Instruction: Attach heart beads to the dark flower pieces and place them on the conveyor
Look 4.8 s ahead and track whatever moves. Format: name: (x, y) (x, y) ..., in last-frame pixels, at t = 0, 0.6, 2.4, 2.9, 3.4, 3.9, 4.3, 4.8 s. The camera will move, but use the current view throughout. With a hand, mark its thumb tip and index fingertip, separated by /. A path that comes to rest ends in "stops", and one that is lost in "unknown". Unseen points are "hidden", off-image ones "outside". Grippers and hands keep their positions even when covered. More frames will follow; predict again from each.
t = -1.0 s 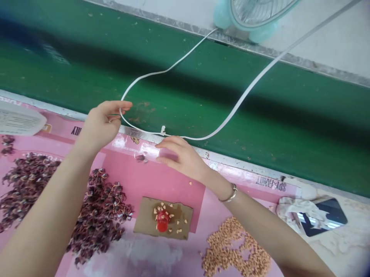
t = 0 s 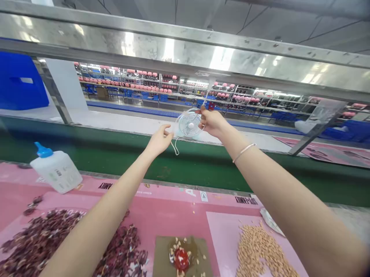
white fan cable: (176, 150) (164, 147) hidden (225, 165) (214, 158) (207, 134) (202, 133) (207, 137)
white charger plug: (212, 80) (212, 80) hidden (244, 96) (218, 210) (210, 96) (203, 84) (212, 86)
left hand: (175, 133)/(171, 128) (167, 137)/(169, 140) unknown
right hand: (191, 103)/(194, 114) (217, 88)/(207, 88) unknown

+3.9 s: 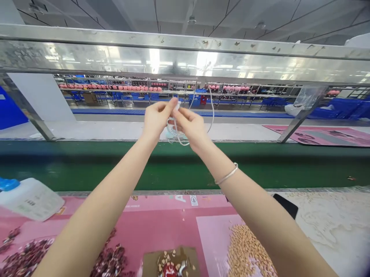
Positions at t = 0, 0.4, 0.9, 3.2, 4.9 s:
white fan cable: (182, 143) (181, 140) (188, 143) (185, 107) (185, 107)
white charger plug: (176, 105) (172, 90) (182, 91) (184, 85) hidden
left hand: (178, 99)/(174, 114) (167, 94)/(172, 90) (175, 99)/(180, 95) (168, 132)/(167, 133) outside
right hand: (170, 107)/(170, 112) (169, 94)/(170, 97) (177, 95)/(178, 99) (207, 126)/(202, 123) outside

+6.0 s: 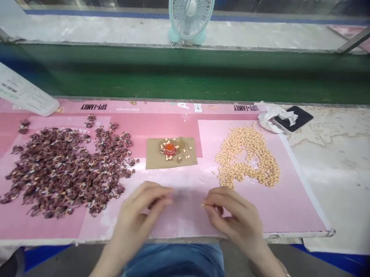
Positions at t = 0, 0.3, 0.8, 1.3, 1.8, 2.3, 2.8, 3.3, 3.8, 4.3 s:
cardboard pad with red glue cap: (171, 152) (171, 152) (171, 152) (171, 152) (171, 152) (171, 152) (173, 157) (176, 176) stops
dark flower piece: hidden (162, 208) (158, 184) (157, 202) (137, 224) (143, 233) (156, 189) (157, 217) (163, 220) (151, 206)
beige heart bead: (203, 205) (178, 200) (165, 181) (167, 198) (154, 219) (159, 229) (165, 188) (169, 215) (174, 219) (184, 186)
left hand: (159, 194)/(167, 192) (171, 199)/(178, 206) (158, 181)/(161, 189) (162, 199)/(163, 209) (148, 218)/(149, 233) (152, 226)/(153, 241) (161, 191)/(160, 197) (161, 212)/(162, 222) (167, 216)/(171, 226) (155, 199)/(165, 197)
right hand: (211, 198)/(208, 205) (184, 199)/(174, 202) (197, 178)/(193, 167) (206, 197)/(199, 182) outside outside (204, 174)/(201, 171) (207, 194)/(200, 192) (181, 214)/(175, 220) (187, 186)/(183, 191)

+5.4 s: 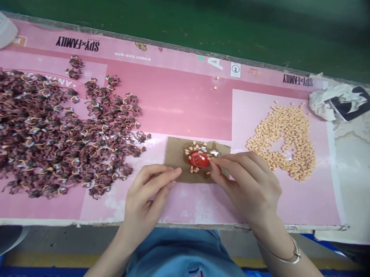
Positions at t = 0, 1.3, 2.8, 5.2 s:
white glue bottle with blue nozzle: (6, 29) (6, 29) (6, 29) outside
dark flower piece: hidden (188, 197) (178, 34) hidden
beige heart bead: (209, 159) (195, 195) hidden hidden
left hand: (167, 180)/(182, 171) (185, 203)/(191, 206) (187, 40)/(181, 34) (159, 196)/(169, 194)
right hand: (214, 158)/(212, 165) (202, 188)/(198, 200) (256, 185)/(251, 161) (291, 210)/(291, 190)

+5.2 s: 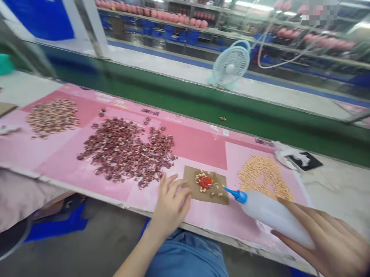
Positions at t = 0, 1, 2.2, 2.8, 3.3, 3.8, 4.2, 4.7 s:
white glue bottle with blue nozzle: (275, 217) (254, 191) (121, 93) (124, 87) stops
beige heart bead: hidden hidden hidden hidden hidden hidden (255, 201) (211, 203)
left hand: (183, 193)/(190, 193) (179, 192)/(187, 194) (126, 89)/(115, 80) (168, 134)/(167, 126) (158, 157)/(162, 141) (163, 185)/(171, 159) (177, 187)/(188, 174) (203, 201)/(212, 207)
right hand: (280, 226)/(274, 206) (285, 207)/(256, 182) unknown

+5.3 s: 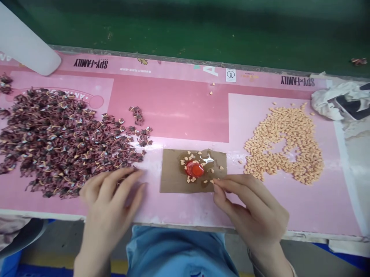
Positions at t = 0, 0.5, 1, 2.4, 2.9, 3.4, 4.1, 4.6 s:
dark flower piece: hidden (135, 174) hidden (188, 200) (164, 37) (232, 33) stops
beige heart bead: (212, 182) (205, 172) (205, 173) hidden hidden hidden hidden hidden
dark flower piece: hidden hidden hidden hidden hidden hidden (118, 126) (161, 195)
beige heart bead: hidden hidden hidden hidden hidden hidden (258, 183) (249, 194)
left hand: (141, 186)/(148, 174) (132, 177)/(142, 167) unknown
right hand: (219, 181)/(213, 188) (212, 171)/(208, 178) (210, 170)/(208, 178) (206, 211)/(190, 197) (286, 198)/(289, 177) (290, 200)/(285, 184) (268, 186)/(259, 184) (256, 194)/(249, 199)

